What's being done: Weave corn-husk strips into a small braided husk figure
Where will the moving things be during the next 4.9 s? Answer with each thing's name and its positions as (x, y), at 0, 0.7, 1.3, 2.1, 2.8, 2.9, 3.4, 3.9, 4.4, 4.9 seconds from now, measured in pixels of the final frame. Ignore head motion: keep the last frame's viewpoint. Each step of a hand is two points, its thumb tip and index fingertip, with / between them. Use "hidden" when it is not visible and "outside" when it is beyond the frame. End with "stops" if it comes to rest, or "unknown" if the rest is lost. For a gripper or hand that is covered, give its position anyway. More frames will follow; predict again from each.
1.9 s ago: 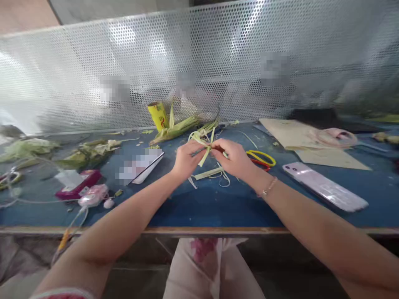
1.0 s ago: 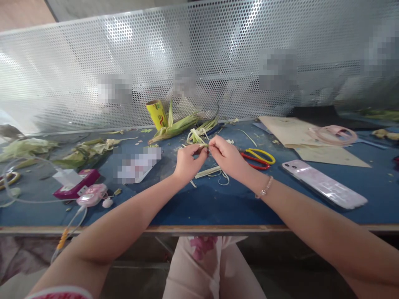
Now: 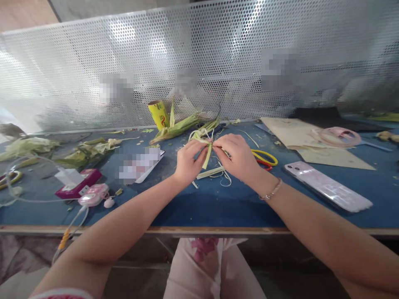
left hand: (208, 147)/(214, 145) (208, 148)/(215, 145) (209, 145)/(211, 145) (203, 139)/(204, 150) (202, 137)/(204, 148) (203, 136)/(204, 149) (208, 143)/(207, 149) (211, 145)/(211, 150) (215, 148)/(213, 147) (211, 147)/(216, 148)
right hand: (216, 148)/(213, 151) (215, 148)/(215, 155) (215, 149)/(215, 145) (209, 154)/(211, 158) (207, 152)/(209, 154) (214, 149)/(213, 147) (213, 151)/(211, 155) (213, 149)/(213, 155) (216, 144)/(214, 147) (219, 145)/(213, 148)

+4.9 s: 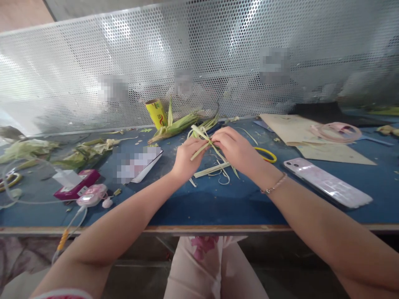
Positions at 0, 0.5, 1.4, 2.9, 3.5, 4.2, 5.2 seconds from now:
woven corn-husk strip figure: (209, 142) (210, 143) (207, 139) (207, 143) (208, 143) (208, 142) (203, 149)
left hand: (208, 146)/(213, 147) (210, 147)/(212, 149) (203, 144)/(206, 145) (205, 147)/(205, 151) (200, 138)/(206, 144) (206, 145)/(207, 140) (203, 141)/(201, 151)
right hand: (216, 144)/(210, 146) (212, 145)/(215, 147) (221, 140)/(212, 141) (211, 144)/(210, 149) (215, 145)/(209, 148) (216, 146)/(210, 151) (208, 153)/(208, 161)

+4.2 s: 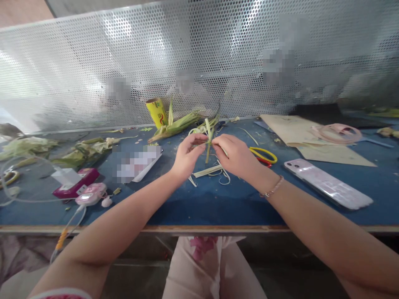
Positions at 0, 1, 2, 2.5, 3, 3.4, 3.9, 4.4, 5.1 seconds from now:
woven corn-husk strip figure: (209, 142) (204, 148) (205, 151) (211, 151) (208, 153) (207, 152) (211, 145) stops
left hand: (207, 144)/(207, 140) (204, 141)/(201, 150) (205, 142)/(203, 151) (211, 145)/(208, 154) (210, 143)/(207, 153) (208, 142)/(205, 150) (206, 147)/(207, 141) (212, 144)/(210, 143) (209, 139)/(211, 143)
right hand: (217, 146)/(211, 151) (209, 153)/(208, 161) (211, 155)/(211, 162) (215, 157)/(218, 165) (212, 156)/(219, 165) (213, 156)/(217, 165) (214, 140)/(221, 153) (212, 144)/(215, 151) (212, 145)/(212, 145)

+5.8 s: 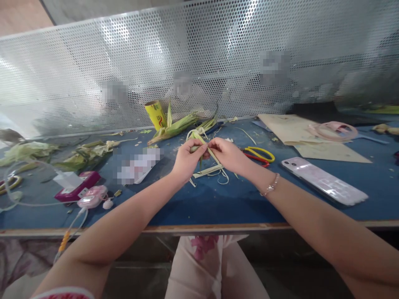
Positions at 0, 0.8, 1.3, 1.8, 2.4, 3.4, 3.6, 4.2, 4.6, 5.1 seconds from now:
left hand: (209, 145)/(204, 148) (203, 140)/(200, 146) (205, 145)/(205, 139) (210, 147)/(205, 144) (207, 149)/(211, 146) (207, 144)/(209, 149) (206, 143)/(208, 150) (207, 145)/(200, 145) (199, 140)/(197, 135) (202, 137)/(206, 142)
right hand: (207, 149)/(207, 151) (205, 146)/(207, 145) (208, 146)/(210, 149) (212, 144)/(212, 149) (212, 147)/(208, 146) (210, 151)/(212, 154) (208, 153)/(215, 157) (208, 155)/(208, 153) stops

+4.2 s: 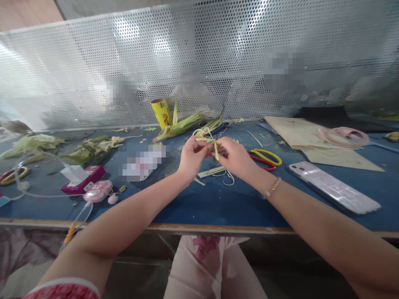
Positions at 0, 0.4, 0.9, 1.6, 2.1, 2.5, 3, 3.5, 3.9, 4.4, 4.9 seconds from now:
left hand: (214, 144)/(206, 143) (207, 138)/(205, 134) (210, 136)/(214, 141) (214, 142)/(209, 146) (216, 142)/(209, 145) (217, 151)/(216, 152) (220, 148)/(211, 142) (223, 152)/(217, 151) (218, 149)/(215, 151) (214, 147)/(210, 149) (219, 153)/(214, 154)
right hand: (214, 154)/(215, 152) (218, 149)/(215, 147) (220, 149)/(215, 149) (216, 151)/(212, 149) (217, 151)/(209, 153) (216, 145)/(217, 149) (215, 143)/(220, 147) (217, 142)/(223, 147) (224, 133)/(223, 139) (219, 139)/(219, 141) (211, 147)/(213, 145)

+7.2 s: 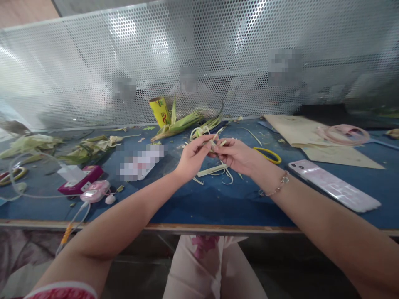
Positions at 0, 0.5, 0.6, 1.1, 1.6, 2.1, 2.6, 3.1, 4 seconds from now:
left hand: (213, 143)/(218, 136) (215, 150)/(221, 145) (214, 147)/(219, 147) (219, 145)/(213, 151) (216, 147)/(208, 151) (215, 152)/(210, 150) (217, 150)/(215, 147) (218, 154)/(217, 154) (222, 154)/(216, 150)

